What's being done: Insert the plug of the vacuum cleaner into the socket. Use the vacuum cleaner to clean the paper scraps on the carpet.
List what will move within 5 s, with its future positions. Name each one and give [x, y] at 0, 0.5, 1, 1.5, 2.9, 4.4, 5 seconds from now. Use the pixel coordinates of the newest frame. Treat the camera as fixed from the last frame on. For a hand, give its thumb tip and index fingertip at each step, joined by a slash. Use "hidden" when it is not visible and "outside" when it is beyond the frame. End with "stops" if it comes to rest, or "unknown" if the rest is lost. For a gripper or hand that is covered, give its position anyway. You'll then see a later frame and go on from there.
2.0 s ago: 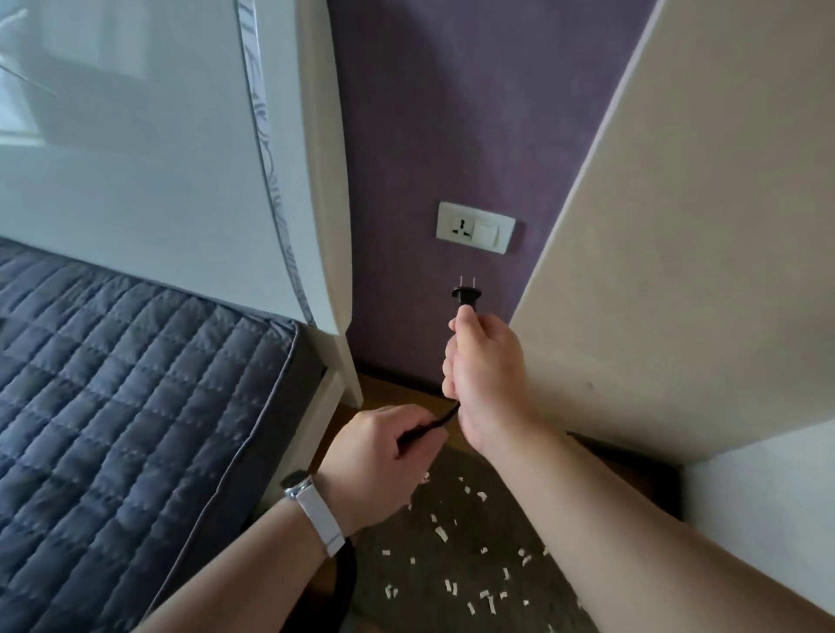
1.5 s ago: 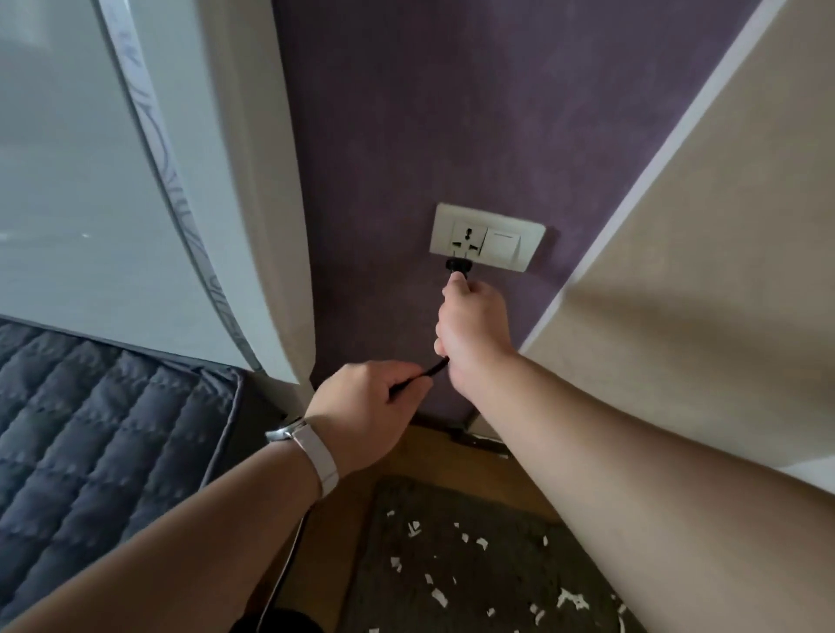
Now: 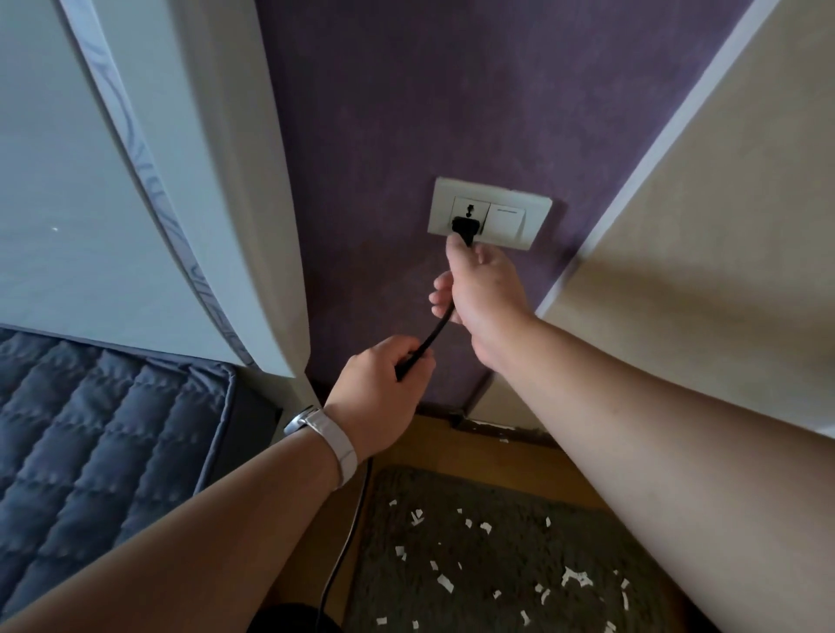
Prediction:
left hand: [429, 353]/[433, 349] [393, 528]/[367, 452] outside outside outside outside outside
right hand: [453, 237]/[448, 261] [465, 471]/[468, 402] outside outside outside outside outside

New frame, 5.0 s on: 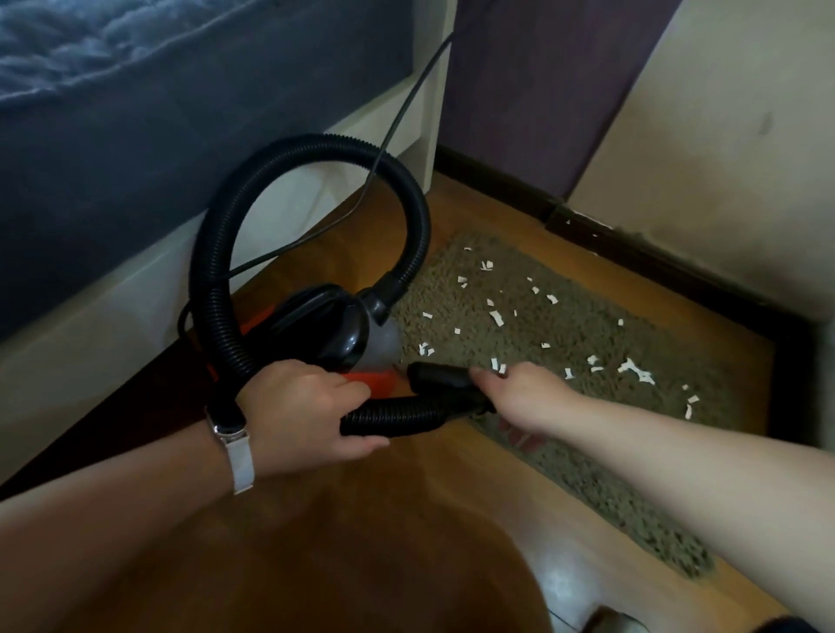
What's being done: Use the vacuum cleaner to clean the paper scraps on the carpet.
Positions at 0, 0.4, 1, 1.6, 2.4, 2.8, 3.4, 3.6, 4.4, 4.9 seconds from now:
black vacuum cleaner hose with floor nozzle: [457, 389] [454, 318] [562, 250] [545, 287] [478, 318] [435, 302] [433, 315] [427, 313] [423, 348] [448, 338]
left hand: [387, 435]/[350, 411] [484, 443]/[444, 416] [523, 399]/[478, 370] [621, 392]/[583, 368] [501, 403]/[497, 389] [430, 383]/[426, 372] [446, 371]/[439, 354] [458, 376]/[443, 354] [444, 398]/[428, 375] [447, 390]/[431, 374]
right hand: [471, 370]/[497, 410] [455, 352]/[458, 355] [627, 324]/[634, 316] [653, 341]/[649, 323] [571, 345]/[575, 335] [513, 332]/[519, 325] [513, 343]/[519, 326] [513, 334]/[515, 323] [496, 358]/[507, 355] [513, 355]/[523, 355]

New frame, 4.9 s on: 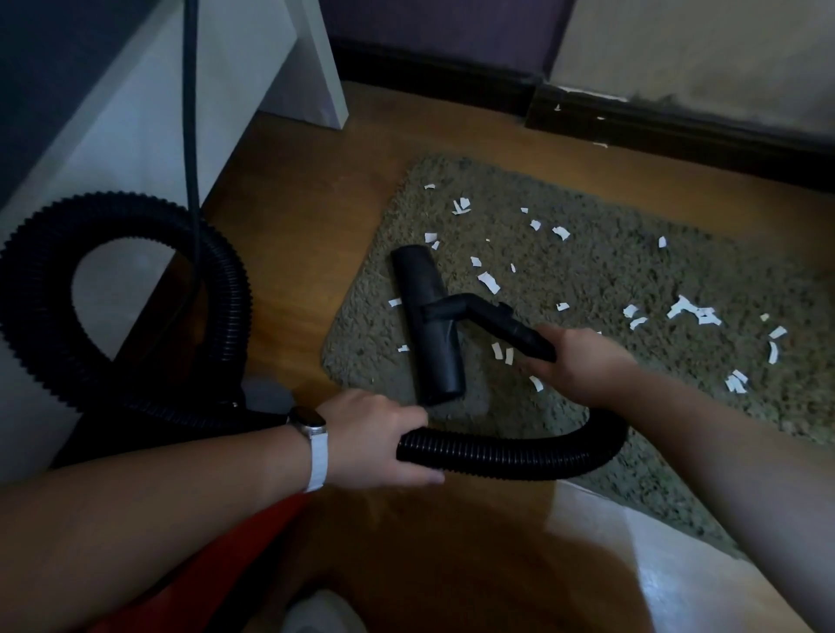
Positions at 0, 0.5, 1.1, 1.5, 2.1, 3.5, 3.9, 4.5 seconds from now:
black vacuum cleaner hose with floor nozzle: [432, 316] [389, 319] [410, 334] [455, 300] [466, 292] [440, 207] [430, 215] [440, 209]
left hand: [439, 472]/[411, 439] [436, 470]/[409, 437] [442, 484]/[413, 446] [445, 475]/[420, 441] [448, 464]/[425, 430] [432, 367]/[410, 340] [428, 368]/[403, 346] [436, 379]/[421, 352]
right hand: [522, 357]/[535, 348] [486, 341]/[494, 326] [518, 369]/[527, 354] [541, 348]/[555, 341] [558, 345]/[565, 339] [526, 260]/[533, 255] [508, 252]/[521, 249] [520, 257]/[528, 252]

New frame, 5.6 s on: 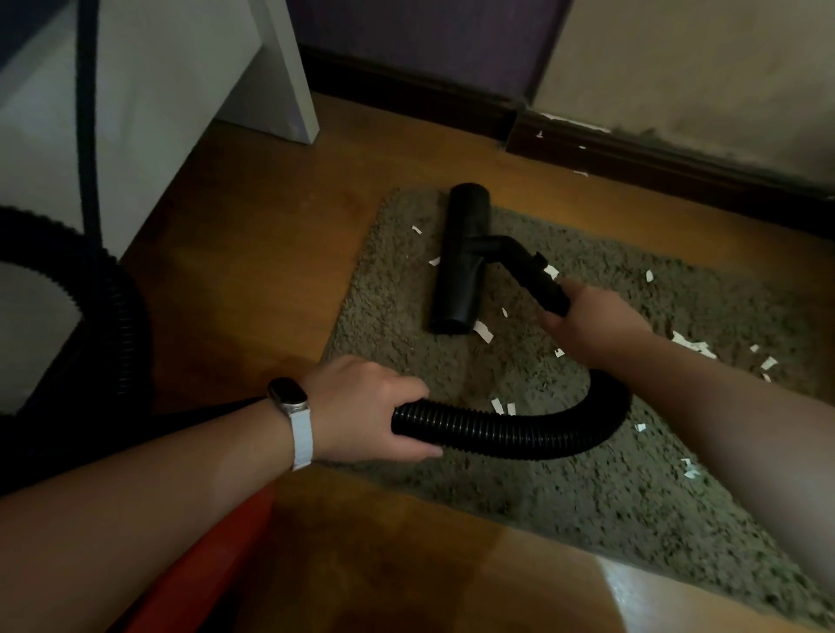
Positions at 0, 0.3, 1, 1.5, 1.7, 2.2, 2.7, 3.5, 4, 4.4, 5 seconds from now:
black vacuum cleaner hose with floor nozzle: [465, 252] [442, 262] [448, 254] [574, 282] [568, 280] [465, 238] [490, 243] [620, 302] [523, 313] [516, 341] [551, 356]
left hand: [439, 448]/[417, 413] [440, 456]/[413, 419] [436, 460]/[416, 417] [482, 460]/[455, 416] [477, 465]/[450, 422] [445, 447]/[424, 409] [450, 438]/[431, 400] [529, 470]/[498, 427] [524, 522]/[471, 473] [508, 524]/[458, 470] [527, 544]/[483, 478]
right hand: [544, 309]/[552, 295] [526, 309]/[534, 300] [527, 304]/[536, 297] [618, 367]/[628, 369] [612, 364]/[620, 366] [531, 293]/[538, 288] [560, 301]/[567, 296] [660, 378]/[678, 380] [595, 377]/[601, 368] [586, 389]/[597, 382] [620, 425]/[633, 424]

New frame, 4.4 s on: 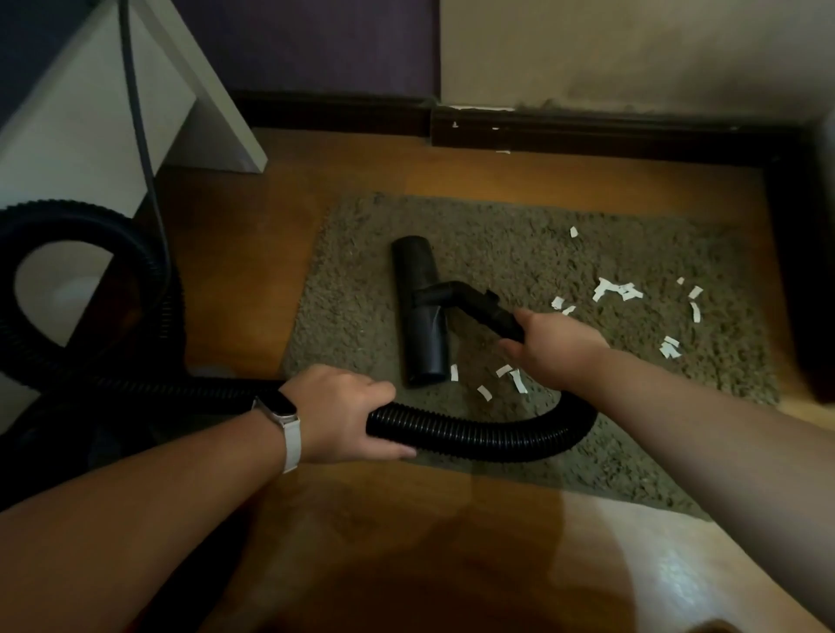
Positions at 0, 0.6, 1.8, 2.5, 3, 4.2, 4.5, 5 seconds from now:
black vacuum cleaner hose with floor nozzle: [423, 301] [454, 309] [463, 363] [535, 344] [542, 317] [542, 294] [499, 297] [472, 301]
left hand: [414, 447]/[378, 413] [428, 459]/[401, 418] [505, 488]/[471, 443] [552, 477]/[513, 434] [537, 471]/[504, 430] [511, 452]/[477, 414] [499, 457]/[472, 419] [482, 447]/[450, 411]
right hand: [502, 336]/[517, 330] [534, 362]/[550, 360] [570, 399]/[568, 365] [637, 400]/[635, 373] [634, 377]/[638, 364] [614, 361]/[627, 360] [580, 356]/[592, 350] [556, 346]/[568, 339]

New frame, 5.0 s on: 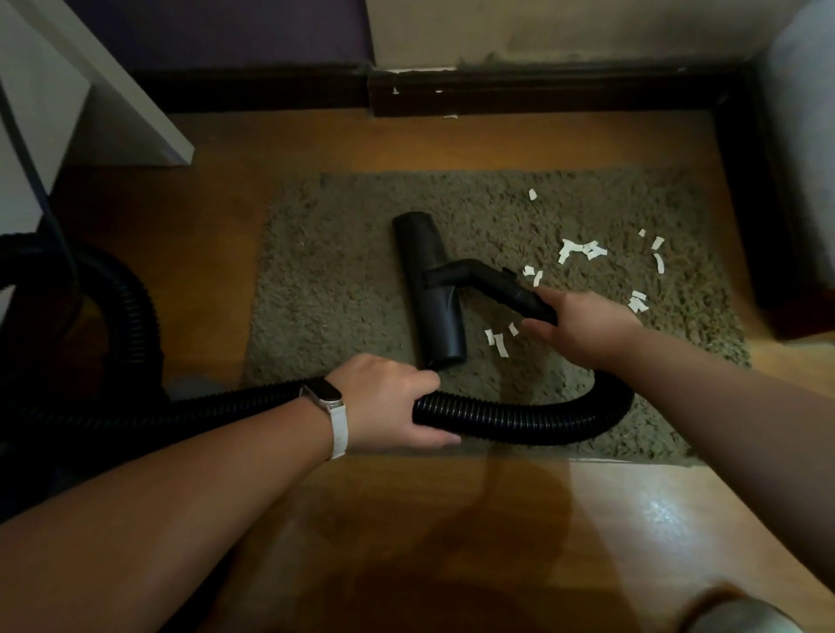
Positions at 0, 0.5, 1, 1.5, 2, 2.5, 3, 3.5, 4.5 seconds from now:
black vacuum cleaner hose with floor nozzle: [432, 282] [456, 265] [452, 300] [515, 333] [514, 329] [501, 327] [561, 298] [552, 228] [600, 238]
left hand: [457, 434]/[422, 401] [469, 434]/[436, 403] [486, 452]/[453, 414] [538, 479]/[502, 435] [520, 490]/[490, 446] [519, 486]/[482, 439] [527, 487]/[492, 439] [513, 424]/[475, 385] [534, 411]/[496, 375]
right hand: [524, 318]/[535, 308] [544, 315]/[553, 302] [554, 342]/[558, 332] [619, 396]/[621, 379] [611, 405]/[614, 387] [599, 396]/[610, 383] [637, 391]/[650, 384] [614, 302]/[630, 298] [652, 314]/[669, 312]

